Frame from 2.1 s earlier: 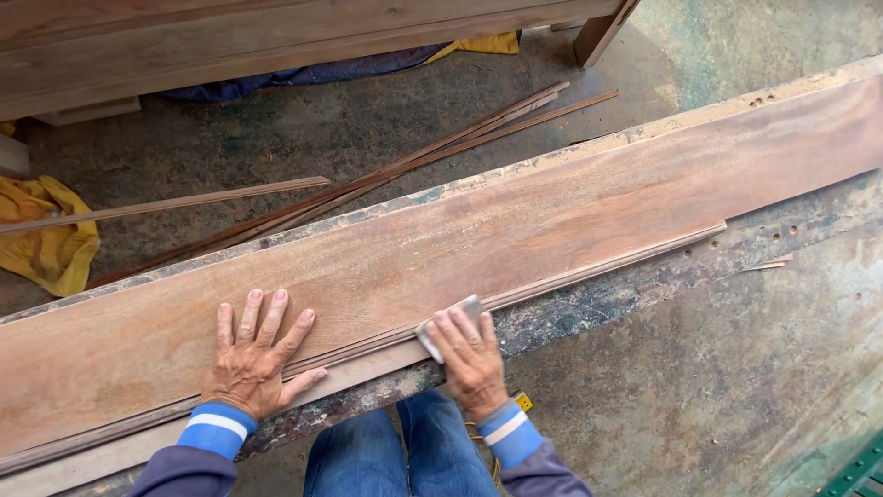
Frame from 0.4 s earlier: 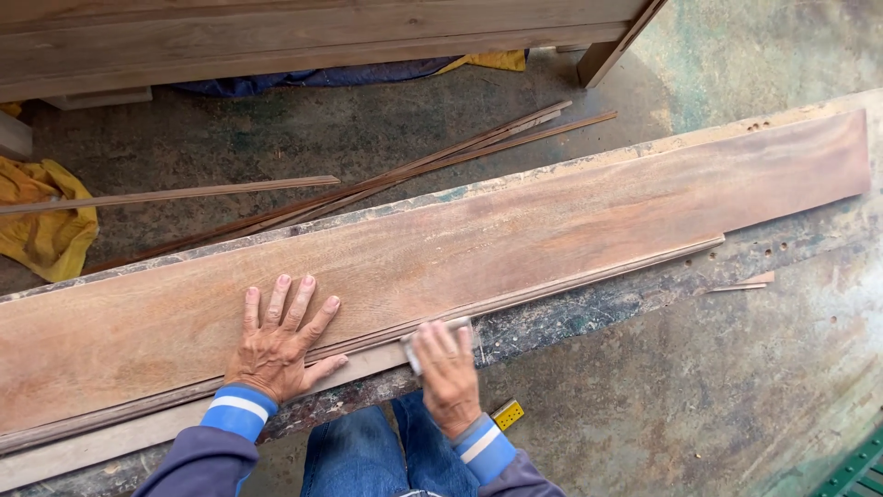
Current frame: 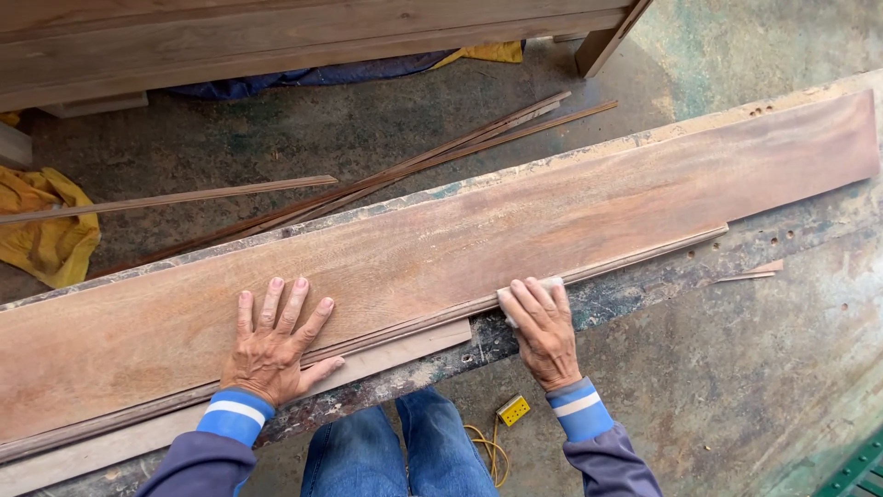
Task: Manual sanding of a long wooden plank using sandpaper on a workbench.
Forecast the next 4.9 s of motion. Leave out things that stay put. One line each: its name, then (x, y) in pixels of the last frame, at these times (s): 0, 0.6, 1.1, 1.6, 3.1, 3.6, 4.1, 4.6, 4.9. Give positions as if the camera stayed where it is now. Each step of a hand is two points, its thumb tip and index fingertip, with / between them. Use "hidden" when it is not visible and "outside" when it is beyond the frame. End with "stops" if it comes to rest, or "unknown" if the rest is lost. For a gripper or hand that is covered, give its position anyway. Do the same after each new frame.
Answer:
folded grey-white sandpaper: (533, 298) (526, 306) (483, 317) (497, 314) (482, 318) (505, 310) (517, 305) (499, 313) (549, 298)
right hand: (518, 314)/(511, 288) (521, 321)/(500, 299) (464, 328)/(454, 313) (473, 327)/(464, 306) (472, 323)/(461, 305) (501, 314)/(489, 299) (515, 305)/(511, 293) (494, 313)/(487, 302) (528, 308)/(520, 291)

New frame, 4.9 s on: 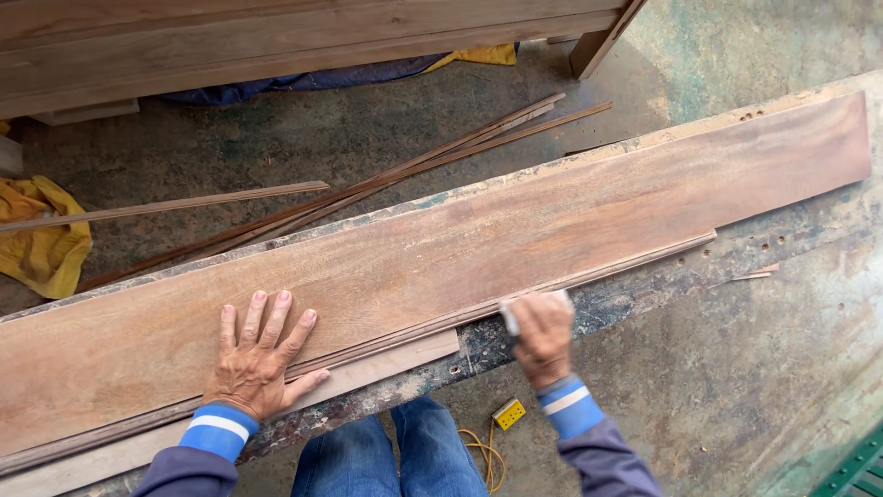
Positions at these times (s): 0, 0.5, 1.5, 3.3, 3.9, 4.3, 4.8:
folded grey-white sandpaper: (534, 309) (486, 326) (609, 284) (723, 245) (607, 272) (595, 273) (536, 293)
left hand: (328, 376)/(313, 312) (326, 376)/(312, 312) (284, 357)/(283, 309) unknown
right hand: (513, 320)/(505, 302) (469, 337)/(460, 317) (593, 283)/(600, 268) (710, 246)/(719, 230) (576, 274)/(590, 251) (569, 279)/(580, 255) (509, 299)/(514, 273)

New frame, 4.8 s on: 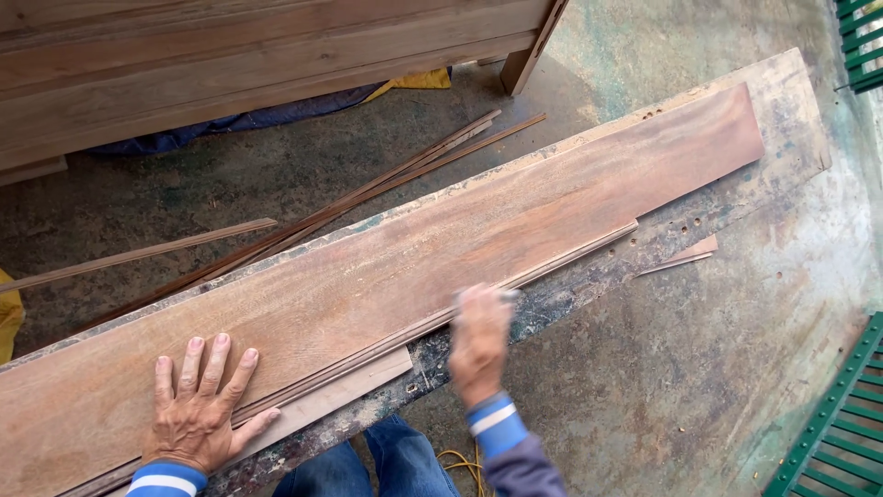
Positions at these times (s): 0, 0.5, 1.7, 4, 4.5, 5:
folded grey-white sandpaper: (484, 304) (412, 339) (466, 326) (596, 259) (635, 235) (599, 247)
right hand: (460, 313)/(461, 287) (392, 358)/(382, 335) (443, 340)/(450, 314) (575, 262)/(568, 248) (610, 241)/(609, 228) (570, 261)/(569, 242)

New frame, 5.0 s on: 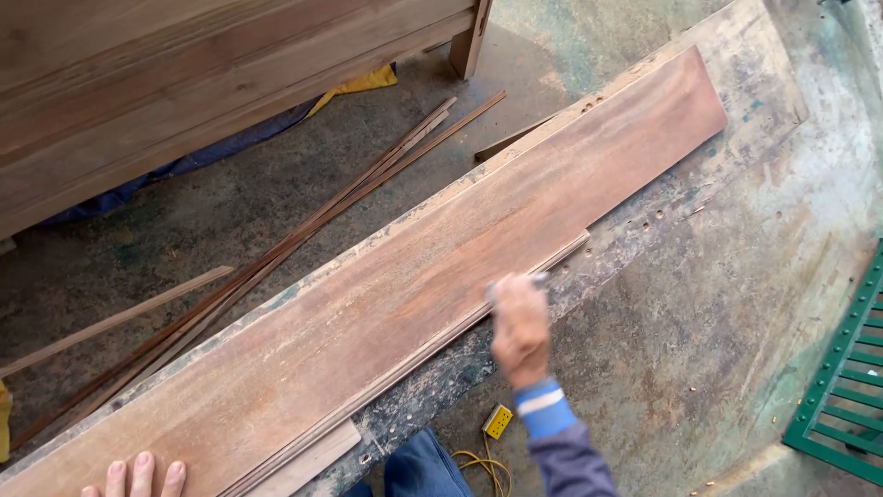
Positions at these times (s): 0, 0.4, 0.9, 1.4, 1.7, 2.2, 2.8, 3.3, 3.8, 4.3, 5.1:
folded grey-white sandpaper: (516, 287) (395, 374) (402, 373) (428, 351) (415, 360) (429, 347) (481, 295) (483, 324) (462, 338) (385, 362) (371, 393)
left hand: (193, 490)/(167, 455) outside/(182, 449) outside/(176, 455) outside/(174, 459) outside/(172, 459) outside/(175, 458) (225, 490)/(197, 435) (174, 450)/(168, 417) (165, 445)/(176, 436) outside/(175, 452) outside/(163, 466)
right hand: (488, 307)/(485, 287) (398, 389)/(385, 366) (398, 394)/(378, 379) (415, 374)/(398, 359) (422, 368)/(407, 354) (423, 369)/(406, 356) (469, 305)/(461, 290) (488, 324)/(478, 311) (453, 353)/(450, 335) (389, 377)/(379, 356) (373, 404)/(344, 397)

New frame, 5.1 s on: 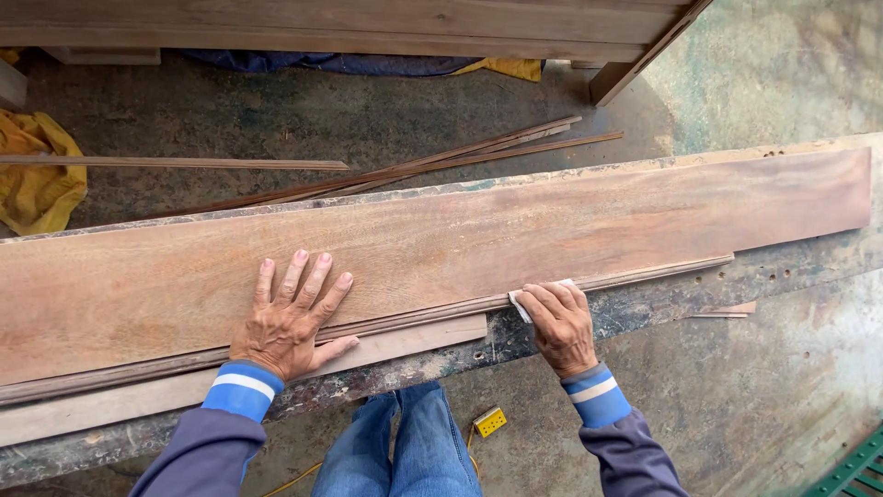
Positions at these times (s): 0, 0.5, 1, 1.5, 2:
folded grey-white sandpaper: (542, 298) (538, 303) (542, 306) (512, 311) (484, 316)
right hand: (534, 310)/(519, 292) (530, 313)/(511, 294) (534, 315)/(515, 297) (497, 316)/(484, 302) (465, 325)/(453, 306)

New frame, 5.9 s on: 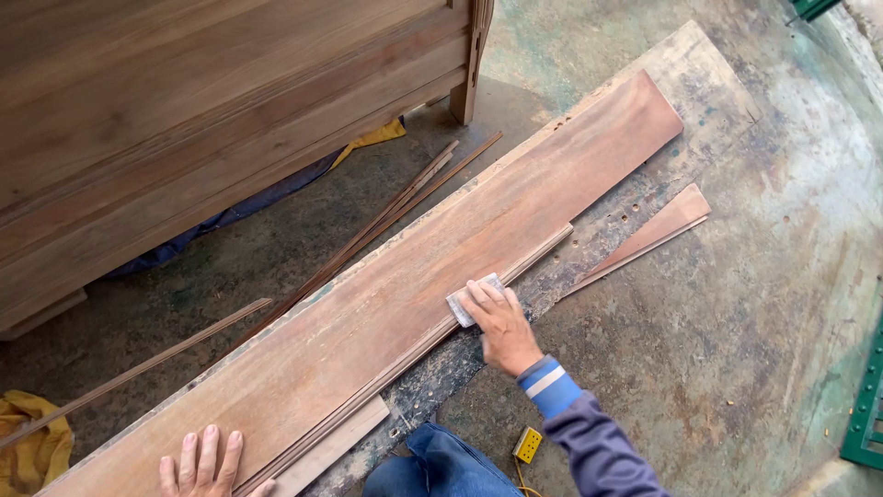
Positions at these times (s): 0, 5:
folded grey-white sandpaper: (476, 298) (417, 346)
right hand: (484, 326)/(464, 293) (405, 374)/(412, 334)

